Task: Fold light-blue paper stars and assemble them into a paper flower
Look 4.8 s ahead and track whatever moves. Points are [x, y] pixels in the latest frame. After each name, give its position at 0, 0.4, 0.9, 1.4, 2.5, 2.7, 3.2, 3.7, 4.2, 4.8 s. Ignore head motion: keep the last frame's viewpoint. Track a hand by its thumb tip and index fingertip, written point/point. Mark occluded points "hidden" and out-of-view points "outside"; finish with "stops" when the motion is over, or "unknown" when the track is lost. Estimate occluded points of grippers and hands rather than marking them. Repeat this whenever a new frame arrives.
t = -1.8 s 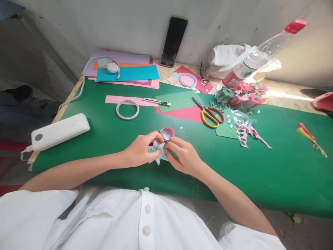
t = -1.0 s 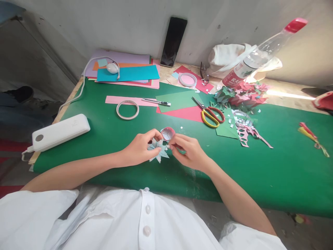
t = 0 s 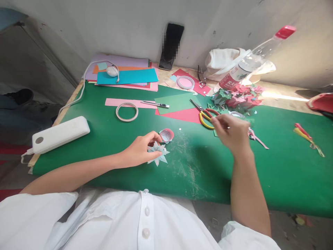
right hand: [211, 120]/[214, 124] [165, 151]/[167, 155] [166, 148]/[168, 151] [165, 150]/[168, 156] [167, 154]/[168, 160] [167, 154]/[169, 160] [168, 154]/[169, 160] [169, 153]/[169, 160] [170, 152]/[169, 158] [235, 122]/[241, 126]

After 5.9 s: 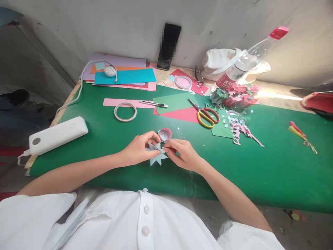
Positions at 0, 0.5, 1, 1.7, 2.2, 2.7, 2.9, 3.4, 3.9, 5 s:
right hand: [166, 147]/[168, 150] [163, 151]/[164, 153] [165, 152]/[165, 157] [164, 151]/[165, 158] [167, 150]/[167, 155] [168, 148]/[168, 154] [191, 130]/[191, 134] [232, 127]/[237, 131] [183, 133]/[182, 136] [164, 151]/[162, 154]

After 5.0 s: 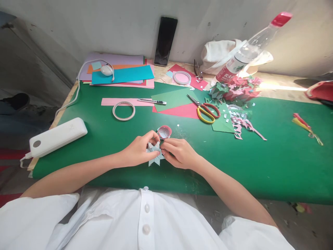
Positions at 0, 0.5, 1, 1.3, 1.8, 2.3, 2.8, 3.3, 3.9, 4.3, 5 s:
right hand: [163, 149]/[162, 152] [165, 150]/[164, 154] [166, 149]/[165, 154] [194, 124]/[192, 128] [238, 121]/[242, 117] [194, 120]/[192, 125] [166, 146]/[167, 151] [163, 146]/[163, 145] [165, 148]/[163, 152] [168, 145]/[166, 150] [164, 147]/[165, 151]

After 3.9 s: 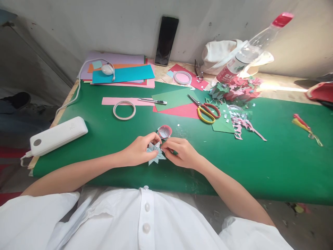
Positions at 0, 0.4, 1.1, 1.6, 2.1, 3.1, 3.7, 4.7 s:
right hand: [165, 147]/[163, 152] [168, 145]/[166, 149] [165, 147]/[165, 151] [214, 112]/[216, 115] [241, 121]/[246, 117] [165, 145]/[167, 148] [164, 149]/[164, 153] [164, 149]/[164, 152]

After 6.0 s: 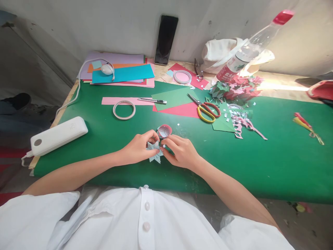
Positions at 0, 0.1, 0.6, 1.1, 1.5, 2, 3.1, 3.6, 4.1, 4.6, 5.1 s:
right hand: [162, 146]/[163, 147] [162, 146]/[162, 147] [165, 147]/[163, 150] [165, 147]/[163, 151] [164, 149]/[163, 150] [166, 147]/[164, 151] [211, 112]/[209, 118] [232, 112]/[239, 118] [183, 127]/[187, 133] [162, 145]/[164, 149] [162, 144]/[166, 147]

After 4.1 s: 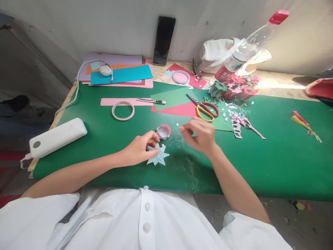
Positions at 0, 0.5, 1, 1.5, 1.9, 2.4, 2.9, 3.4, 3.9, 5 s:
right hand: [182, 127]/[186, 133] [161, 146]/[163, 149] [161, 145]/[165, 147] [161, 147]/[163, 150] [163, 147]/[165, 152] [163, 147]/[164, 153] [163, 149]/[164, 152] [163, 148]/[165, 149] [164, 149]/[164, 153] [164, 145]/[162, 143]

